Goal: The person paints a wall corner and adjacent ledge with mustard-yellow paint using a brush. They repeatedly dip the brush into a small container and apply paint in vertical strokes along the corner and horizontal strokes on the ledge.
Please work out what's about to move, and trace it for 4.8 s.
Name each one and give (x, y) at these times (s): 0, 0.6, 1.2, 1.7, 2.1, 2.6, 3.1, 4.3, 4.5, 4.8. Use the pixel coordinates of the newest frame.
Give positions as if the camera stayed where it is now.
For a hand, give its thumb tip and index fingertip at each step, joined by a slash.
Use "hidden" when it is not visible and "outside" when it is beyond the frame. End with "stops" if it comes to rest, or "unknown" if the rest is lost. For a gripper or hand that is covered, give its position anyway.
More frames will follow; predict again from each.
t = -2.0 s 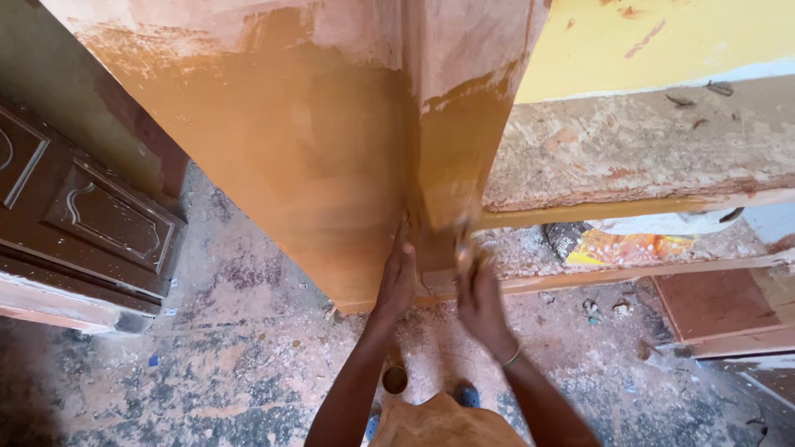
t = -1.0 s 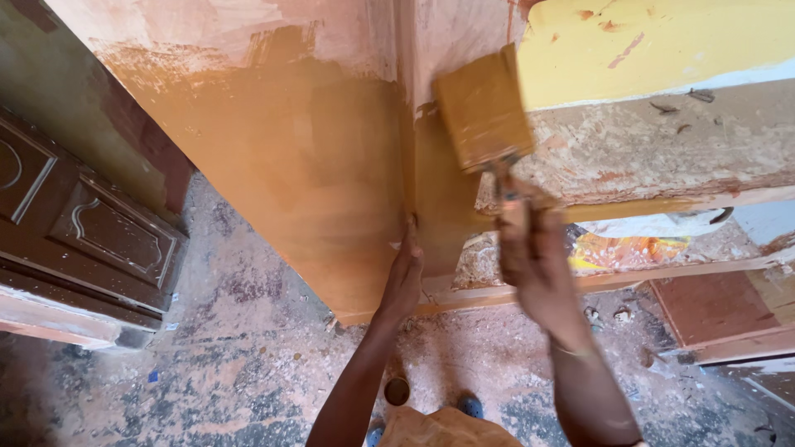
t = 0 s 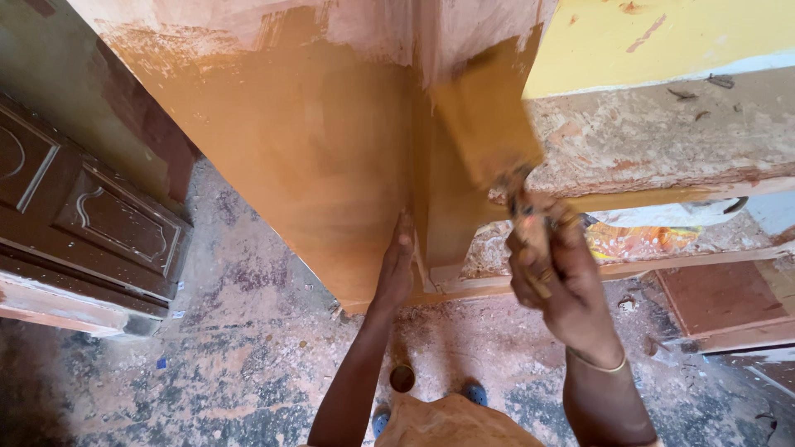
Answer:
wide flat paintbrush with wooden handle: (506, 171) (463, 304) (559, 176) (461, 302) (493, 249) (479, 190) (455, 303) (462, 305) (467, 262) (531, 144)
left hand: (405, 237)/(403, 213) (405, 244)/(398, 218) (448, 255)/(423, 215) (436, 253)/(417, 217) (434, 248)/(419, 216) (430, 248)/(421, 216) (422, 246)/(412, 215) (429, 248)/(421, 220) (426, 248)/(419, 220) (423, 245)/(420, 217)
right hand: (527, 250)/(523, 211) (463, 332)/(465, 310) (562, 257)/(566, 221) (461, 328)/(465, 307) (514, 297)/(504, 265) (480, 247)/(479, 216) (457, 328)/(459, 309) (460, 330)/(466, 305) (481, 311)/(474, 282) (538, 254)/(545, 193)

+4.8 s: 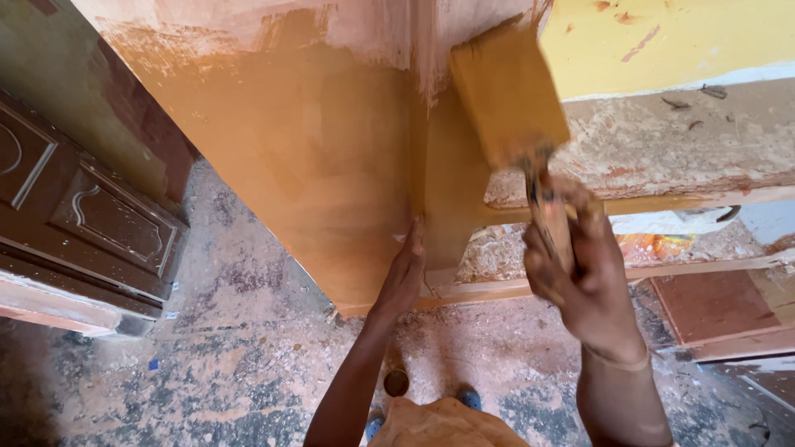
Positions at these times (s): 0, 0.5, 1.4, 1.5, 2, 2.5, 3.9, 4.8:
wide flat paintbrush with wooden handle: (527, 147) (453, 288) (513, 258) (556, 253) (741, 244) (575, 235) (679, 262) (464, 232)
left hand: (419, 245)/(417, 217) (406, 250)/(401, 225) (417, 249)/(413, 221) (416, 248)/(410, 221) (419, 245)/(407, 220) (420, 240)/(402, 216) (418, 239)/(408, 218) (405, 245)/(412, 223)
right hand: (532, 256)/(540, 196) (447, 313)/(457, 287) (539, 296)/(521, 271) (590, 301)/(564, 269) (740, 268)/(734, 245) (607, 270)/(587, 255) (660, 287)/(669, 273) (475, 278)/(472, 267)

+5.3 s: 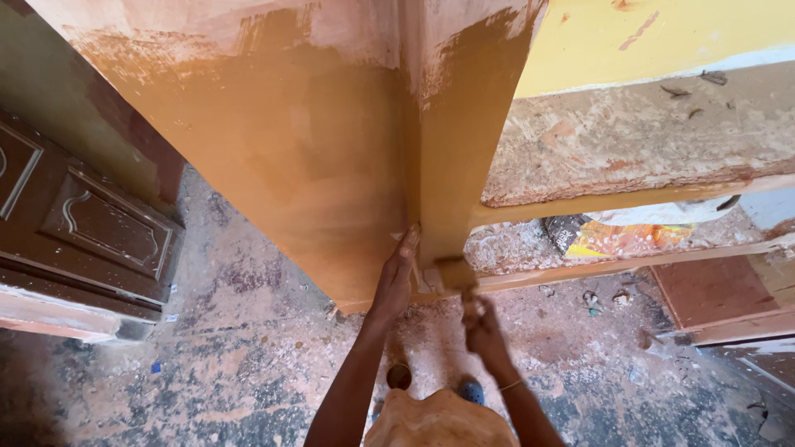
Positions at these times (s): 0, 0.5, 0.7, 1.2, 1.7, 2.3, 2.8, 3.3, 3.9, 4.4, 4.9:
wide flat paintbrush with wooden handle: (461, 284) (513, 176) (459, 243) (466, 265) (467, 221) (434, 302) (444, 308) (451, 300) (429, 140) (437, 270) (477, 174)
left hand: (406, 247)/(413, 228) (408, 244)/(415, 224) (407, 251)/(410, 228) (406, 249)/(413, 229) (406, 257)/(412, 236) (458, 330)/(460, 320) (462, 333)/(452, 320) (462, 325)/(459, 310) (436, 205)/(417, 179) (446, 299)/(426, 281) (475, 218)/(464, 198)
right hand: (468, 308)/(468, 296) (522, 249)/(527, 215) (464, 276)/(455, 271) (482, 289)/(471, 280) (478, 266)/(477, 244) (458, 338)/(450, 326) (532, 211)/(537, 176) (524, 204)/(535, 171) (530, 206)/(540, 180) (524, 199)/(532, 173) (524, 200)/(534, 181)

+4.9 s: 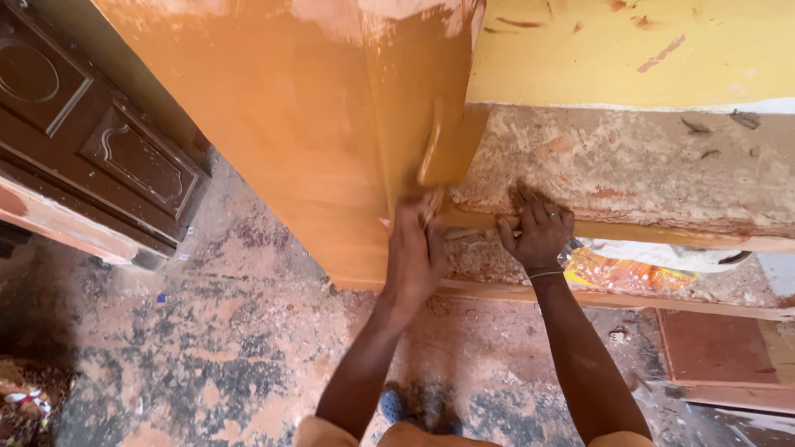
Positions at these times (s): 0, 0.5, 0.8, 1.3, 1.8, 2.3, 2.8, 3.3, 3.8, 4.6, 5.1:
wide flat paintbrush with wooden handle: (442, 178) (452, 287) (377, 256) (487, 284) (401, 254) (414, 235) (404, 287) (408, 248) (412, 316) (432, 257) (416, 276)
left hand: (433, 222)/(425, 200) (436, 319)/(434, 292) (380, 285)/(380, 262) (482, 331)/(476, 289) (400, 298)/(397, 265) (418, 270)/(410, 240) (401, 312)/(393, 286) (400, 298)/(392, 267) (411, 329)/(407, 312) (427, 293)/(422, 267) (413, 303)/(412, 277)
right hand: (500, 214)/(515, 196) (514, 215)/(518, 193) (520, 215)/(523, 195) (520, 211)/(519, 192) (523, 208)/(519, 188) (521, 211)/(519, 193) (521, 210)/(518, 192) (524, 212)/(527, 207) (524, 206)/(522, 194) (523, 208)/(522, 196) (525, 209)/(528, 202)

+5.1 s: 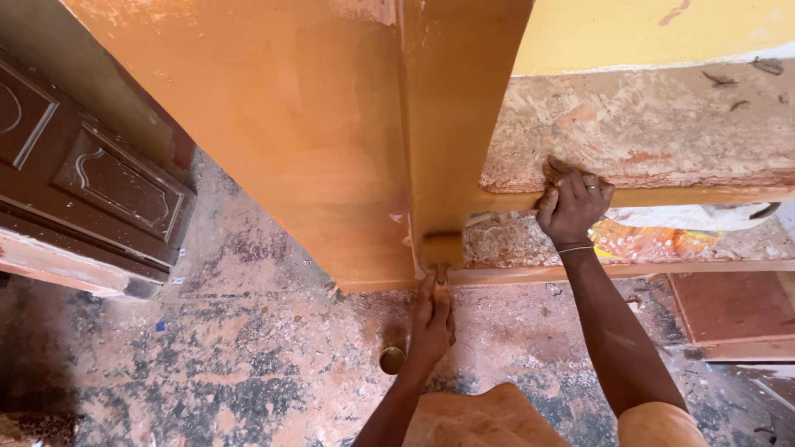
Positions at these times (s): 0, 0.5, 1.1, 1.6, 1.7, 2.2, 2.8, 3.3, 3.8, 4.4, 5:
wide flat paintbrush with wooden handle: (441, 264) (479, 104) (430, 276) (408, 148) (434, 133) (459, 283) (456, 196) (429, 268) (446, 261) (437, 241) (437, 262)
left hand: (442, 293)/(437, 266) (470, 193)/(457, 144) (435, 303)/(424, 277) (408, 252)/(387, 186) (430, 239)/(414, 176) (458, 314)/(446, 287) (446, 274)/(433, 219) (429, 295)/(420, 271) (442, 292)/(440, 262) (442, 274)/(432, 242) (434, 298)/(430, 271)

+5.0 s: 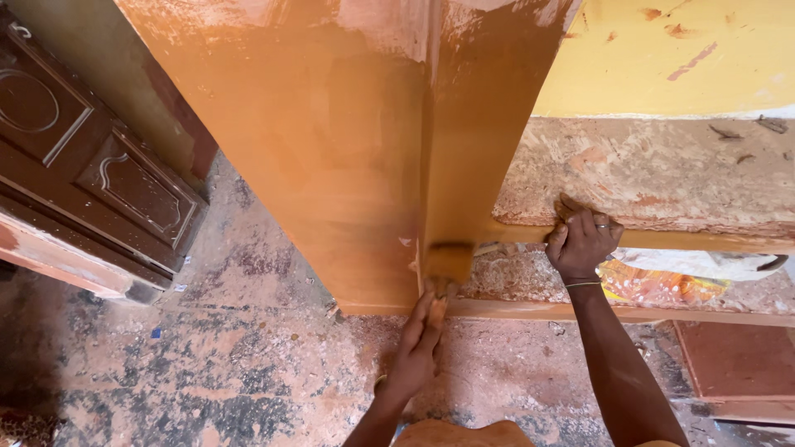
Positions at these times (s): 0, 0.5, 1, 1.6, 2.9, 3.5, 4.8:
wide flat paintbrush with wooden handle: (445, 281) (453, 208) (437, 310) (446, 158) (480, 200) (447, 311) (424, 317)
left hand: (439, 317)/(437, 290) (443, 257)/(442, 223) (438, 332)/(432, 312) (429, 252)/(416, 199) (472, 273)/(458, 229) (445, 342)/(436, 322) (423, 344)/(417, 325)

